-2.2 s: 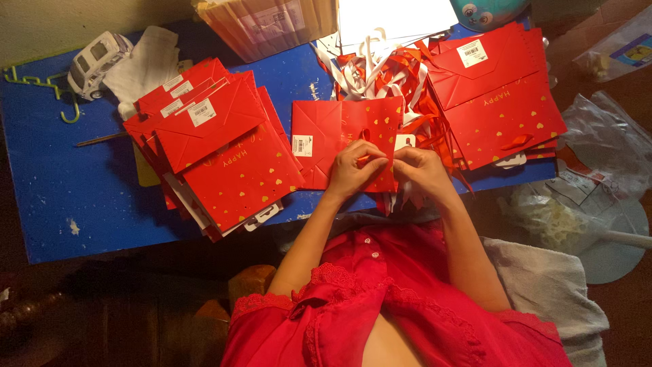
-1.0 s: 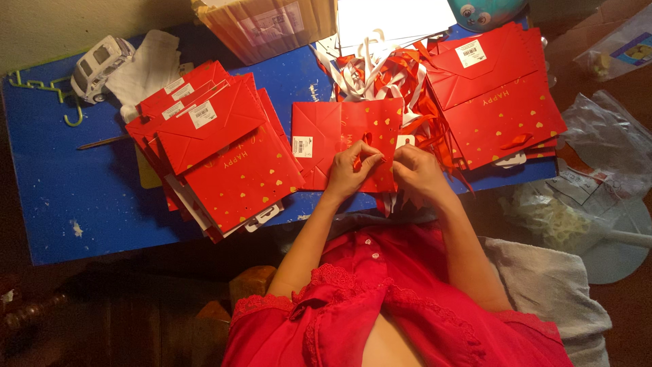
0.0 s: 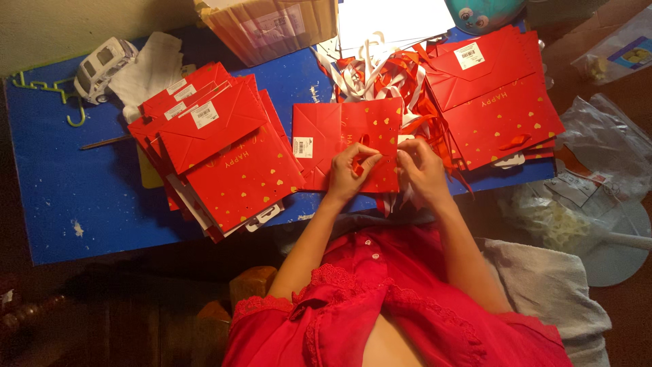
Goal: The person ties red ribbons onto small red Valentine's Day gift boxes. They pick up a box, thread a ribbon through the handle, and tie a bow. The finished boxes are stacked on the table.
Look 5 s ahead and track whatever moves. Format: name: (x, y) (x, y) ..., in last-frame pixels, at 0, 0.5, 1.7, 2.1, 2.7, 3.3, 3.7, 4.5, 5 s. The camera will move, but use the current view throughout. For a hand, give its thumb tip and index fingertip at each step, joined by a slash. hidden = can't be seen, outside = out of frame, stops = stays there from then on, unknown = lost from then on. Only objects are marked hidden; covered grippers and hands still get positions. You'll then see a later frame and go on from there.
red Valentine's gift bag: (345, 146) (344, 148) (346, 142) (366, 136) (364, 118) (361, 119) stops
red ribbon: (362, 149) (407, 128) (437, 94) stops
left hand: (379, 156)/(375, 154) (393, 118)/(392, 109) (381, 195)/(375, 190) (381, 197)/(383, 181) (372, 164)/(374, 157) (402, 136)/(394, 136) (397, 136)/(393, 137) (399, 139)/(395, 139) (406, 144)/(394, 144)
right hand: (402, 153)/(399, 150) (429, 147)/(427, 140) (400, 156)/(383, 146) (424, 155)/(426, 123) (421, 136)/(414, 127) (411, 140)/(411, 124) (403, 138)/(401, 126) (403, 143)/(400, 128) (402, 149)/(398, 131)

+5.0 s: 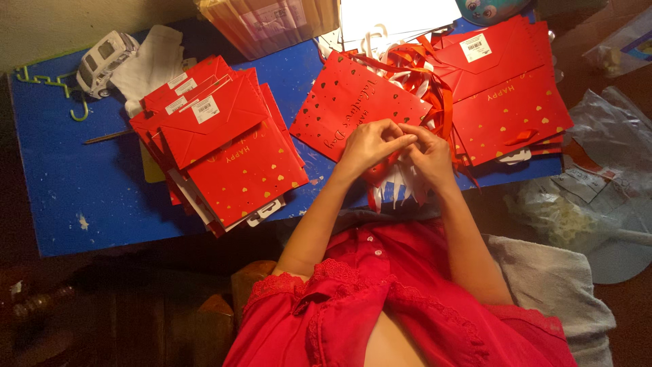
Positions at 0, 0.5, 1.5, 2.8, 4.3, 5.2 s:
red ribbon: (390, 155) (399, 141) (404, 134) (389, 136) (390, 139) (375, 126)
left hand: (409, 139)/(397, 139) (398, 154)/(395, 159) (399, 129)/(405, 120) (394, 128)/(396, 128) (398, 133)/(403, 128) (370, 138)/(363, 120)
right hand: (406, 144)/(402, 126) (408, 144)/(402, 126) (410, 140)/(410, 113) (412, 133)/(413, 132) (411, 141)/(410, 138) (413, 134)/(409, 131)

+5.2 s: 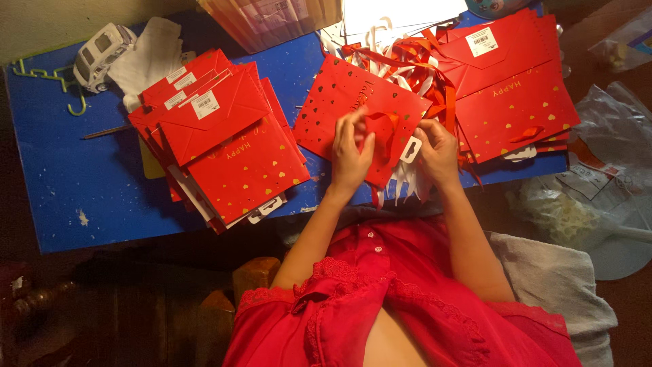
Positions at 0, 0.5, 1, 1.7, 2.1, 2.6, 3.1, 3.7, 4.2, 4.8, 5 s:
red ribbon: (378, 122) (370, 107) (365, 104) (361, 110) (351, 102) (351, 91) (353, 84) (367, 84) (350, 86) (353, 114) (365, 114)
left hand: (372, 134)/(365, 116) (389, 140)/(384, 136) (389, 141)/(385, 137) (381, 144)/(380, 141) (368, 134)/(369, 129) (373, 133)/(374, 129) (379, 135)/(380, 129) (382, 137)/(379, 139) (376, 133)/(373, 131) (395, 146)/(393, 139) (404, 140)/(402, 134)
right hand: (416, 130)/(412, 127) (409, 138)/(404, 129) (402, 150)/(397, 132) (400, 146)/(396, 143) (401, 144)/(392, 135) (400, 146)/(393, 138) (401, 143)/(394, 135) (399, 144)/(393, 134) (398, 137)/(394, 126) (411, 155)/(408, 141) (410, 153)/(407, 151)

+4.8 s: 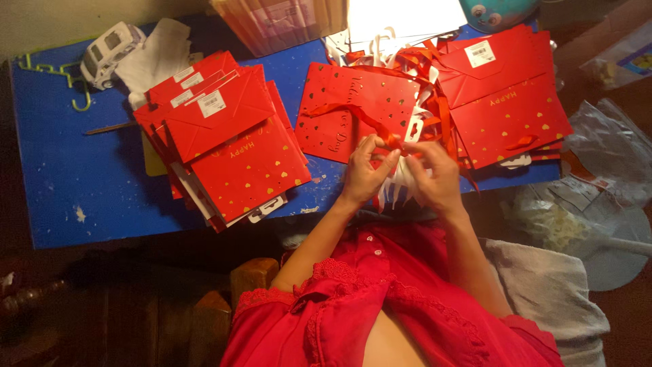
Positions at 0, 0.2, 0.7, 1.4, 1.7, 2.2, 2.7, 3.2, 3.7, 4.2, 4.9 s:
red Valentine's gift bag: (358, 116) (356, 115) (354, 115) (353, 114) (348, 114) (349, 110) (369, 92) (353, 132) (375, 110) (357, 115) (325, 117)
red ribbon: (359, 114) (369, 114) (459, 97) (483, 104) (439, 106) stops
left hand: (394, 151)/(393, 144) (403, 145)/(401, 139) (440, 116)/(434, 82) (389, 148)/(378, 112) (371, 140)/(371, 122) (353, 137)/(356, 119) (333, 122)/(329, 98) (350, 128)/(326, 95) (353, 112)/(353, 109) (296, 83)/(296, 76) (283, 94)/(284, 88)
right hand: (410, 160)/(407, 147) (410, 158)/(407, 156) (443, 158)/(437, 161) (450, 127)/(473, 104) (405, 132)/(426, 104) (396, 135)/(391, 109) (391, 127)/(390, 104) (391, 131)/(367, 115) (371, 143)/(368, 140) (367, 156)/(372, 145) (359, 148)/(328, 122)

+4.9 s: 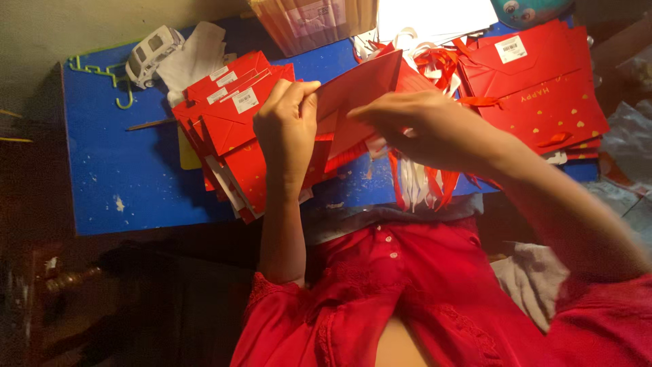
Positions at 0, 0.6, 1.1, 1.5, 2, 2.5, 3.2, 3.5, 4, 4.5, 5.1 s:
red Valentine's gift bag: (357, 110) (378, 125) (378, 102) (262, 132) (255, 135) (249, 138) stops
red Valentine's gift bag: (533, 90) (533, 90) (533, 90) (533, 90) (533, 90) (533, 90) (533, 90) (533, 90) (533, 93) (529, 90) (520, 110)
left hand: (314, 90)/(316, 83) (389, 181)/(389, 171) (374, 165)/(369, 151) (316, 162)/(301, 145) (321, 166)/(304, 147) (405, 173)/(404, 160) (494, 171)/(501, 136) (491, 155)/(496, 132) (510, 164)/(500, 132) (496, 149)/(489, 144) (490, 169)/(486, 168)
right hand: (388, 142)/(359, 115) (427, 136)/(433, 112) (437, 129)/(430, 114) (337, 136)/(331, 108) (340, 183)/(328, 160) (413, 164)/(412, 140) (496, 177)/(514, 156) (491, 175)/(521, 149) (503, 170)/(532, 146) (538, 143)/(552, 127) (515, 112)/(517, 112)

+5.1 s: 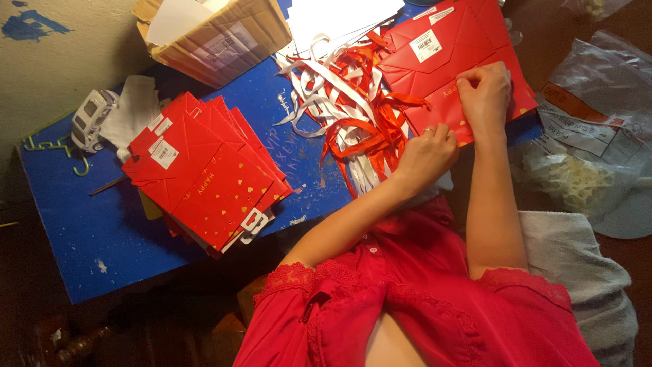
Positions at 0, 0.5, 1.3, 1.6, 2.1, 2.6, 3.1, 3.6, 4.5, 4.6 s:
left hand: (447, 144)/(443, 144) (450, 144)/(445, 143) (454, 143)/(445, 144) (451, 143)/(444, 145) (451, 144)/(446, 145) (460, 145)/(454, 145) stops
right hand: (461, 80)/(463, 80) (455, 81)/(462, 83) (460, 70)/(465, 71) (460, 70)/(461, 72) (473, 58)/(471, 58) (429, 3)/outside outside outside outside outside

